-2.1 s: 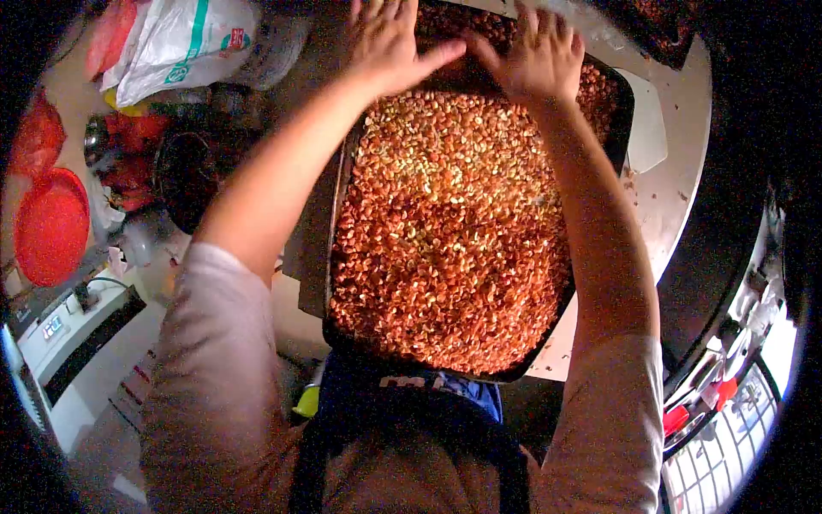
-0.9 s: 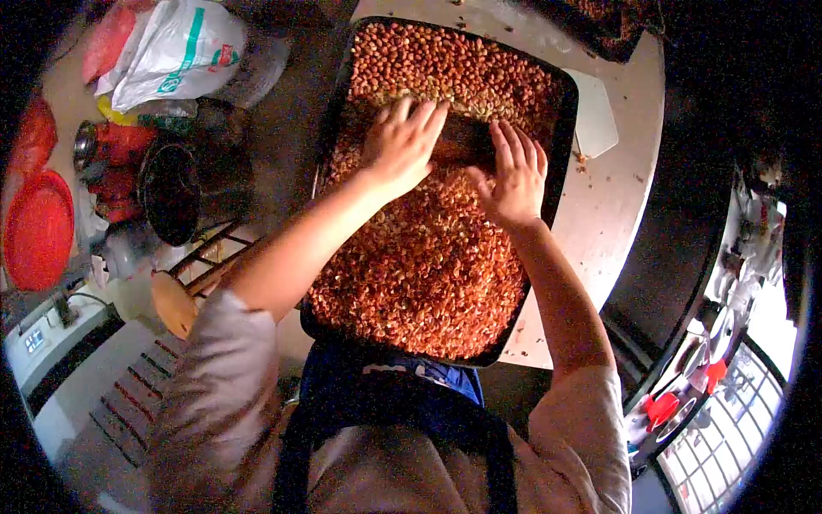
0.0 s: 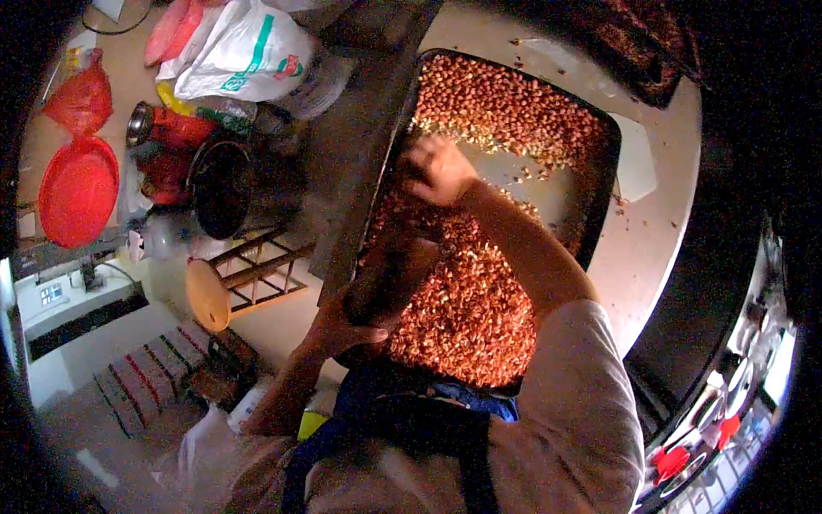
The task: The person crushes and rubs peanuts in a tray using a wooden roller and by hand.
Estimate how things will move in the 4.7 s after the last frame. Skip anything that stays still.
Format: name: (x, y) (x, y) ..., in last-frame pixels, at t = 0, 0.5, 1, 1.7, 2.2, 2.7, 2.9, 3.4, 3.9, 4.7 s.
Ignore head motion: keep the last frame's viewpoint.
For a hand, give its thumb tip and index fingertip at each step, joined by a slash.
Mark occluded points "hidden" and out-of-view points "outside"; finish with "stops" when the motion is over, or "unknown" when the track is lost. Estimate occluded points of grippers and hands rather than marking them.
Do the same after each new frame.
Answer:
wooden roller: (392, 276) (387, 245) (498, 165) (463, 202) (492, 295) stops
black tray of peanuts: (482, 218) (482, 218) (482, 218) (483, 232) (496, 240) (504, 254) (500, 252) (493, 248) (486, 247) (479, 241)
left hand: (382, 331)/(369, 288) (376, 284)/(355, 222) (471, 191)/(488, 130) (435, 238)/(441, 175) (356, 178)/(355, 174) (349, 280)/(346, 266) (363, 258)/(348, 235) (360, 262)/(343, 243) (362, 264)/(347, 241) (360, 276)/(344, 252)
right hand: (412, 185)/(406, 151) (443, 328)/(442, 300) (348, 313)/(378, 279) (358, 314)/(369, 288) (491, 384)/(486, 363) (581, 302)/(589, 273) (544, 121)/(540, 108) (530, 76)/(524, 71) (524, 212)/(520, 205) (581, 67)/(584, 64)

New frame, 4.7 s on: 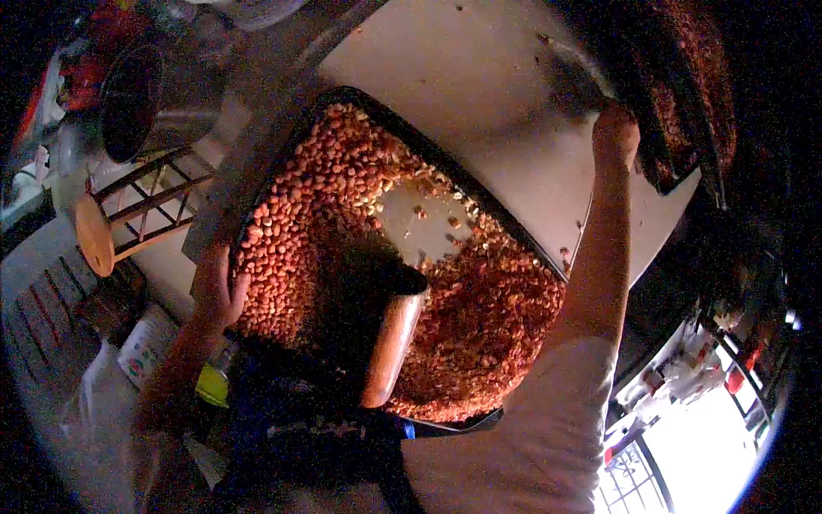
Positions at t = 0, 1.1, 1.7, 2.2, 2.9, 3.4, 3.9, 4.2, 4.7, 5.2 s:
black tray of peanuts: (392, 267) (387, 272) (402, 294) stops
left hand: (241, 274)/(225, 244) (248, 275)/(229, 244) (254, 266)/(236, 236) (251, 263)/(239, 237) (251, 273)/(229, 229) (320, 290)/(297, 235) (307, 313)/(316, 283) (178, 297)/(197, 280) (190, 308)/(199, 293) (293, 295)/(261, 249)
right hand: (603, 107)/(608, 105) (549, 44)/(557, 45) (546, 117)/(566, 118) (570, 93)/(571, 85) (508, 265)/(518, 259) (310, 367)/(316, 361) (270, 346)/(242, 330) (259, 317)/(246, 304) (252, 295)/(238, 291) (344, 348)/(348, 332)

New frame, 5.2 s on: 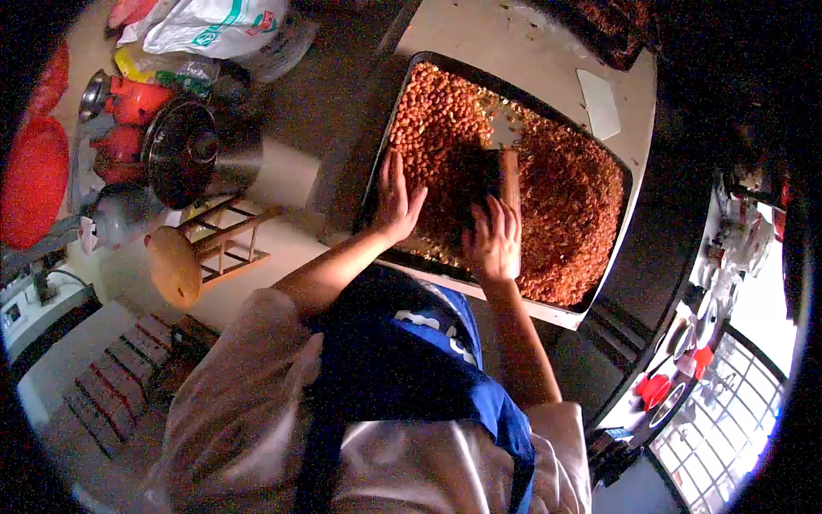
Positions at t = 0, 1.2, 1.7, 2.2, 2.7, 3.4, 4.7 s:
wooden roller: (505, 208) (508, 196) (503, 198) (494, 199) (428, 246) (424, 242) (451, 165)
left hand: (424, 190)/(396, 154) (462, 87)/(438, 65) (440, 185)/(424, 146) (372, 203)/(364, 177) (417, 261)/(400, 211) (405, 279)/(403, 223) (455, 137)/(433, 85)
right hand: (471, 230)/(473, 204) (487, 223)/(509, 198) (485, 218)/(521, 189) (491, 228)/(522, 182) (427, 272)/(434, 224) (430, 263)/(451, 232) (481, 129)/(511, 113)

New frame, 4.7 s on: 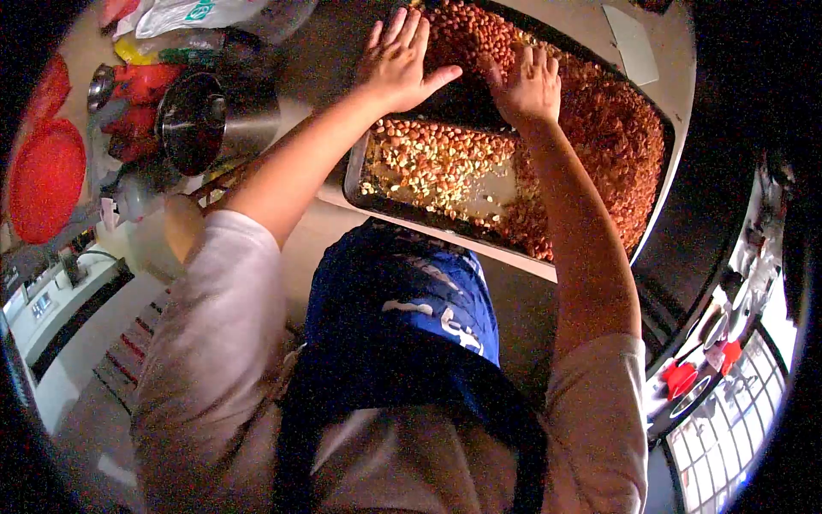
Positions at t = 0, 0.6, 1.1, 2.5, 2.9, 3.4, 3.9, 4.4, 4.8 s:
wooden roller: (452, 103) (449, 98) (446, 149) (439, 190) (443, 189) (444, 182) (453, 109) (450, 133) (449, 151)
left hand: (452, 70)/(420, 15) (454, 69)/(424, 9) (437, 181)/(424, 112) (409, 210)/(422, 155) (408, 207)/(421, 154) (417, 203)/(427, 155) (441, 66)/(409, 17) (451, 139)/(433, 75) (431, 177)/(441, 119)
right hand: (484, 61)/(523, 43) (476, 71)/(505, 60) (465, 168)/(488, 137) (484, 59)/(498, 32) (479, 74)/(483, 51) (469, 131)/(476, 106) (490, 56)/(516, 45) (474, 127)/(500, 108) (477, 158)/(490, 124)

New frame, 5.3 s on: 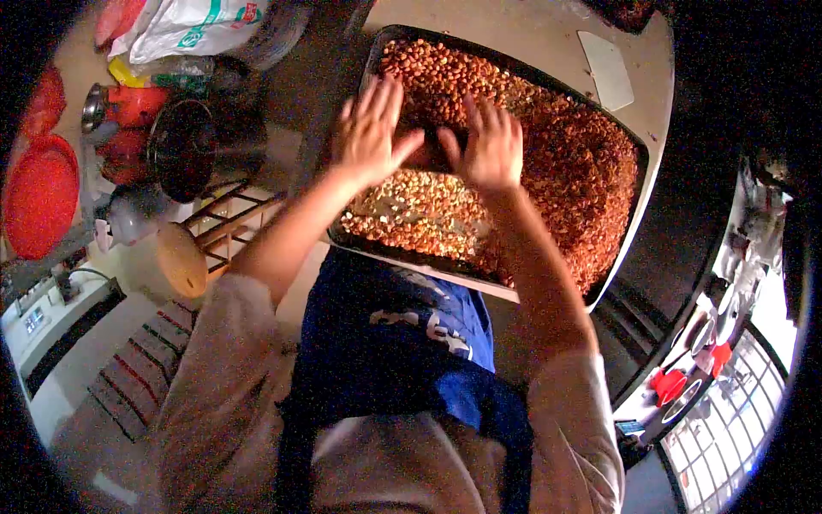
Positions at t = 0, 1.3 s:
wooden roller: (425, 149) (419, 178)
left hand: (421, 135)/(398, 80) (397, 200)/(412, 146)
right hand: (445, 132)/(473, 98) (444, 202)/(458, 154)

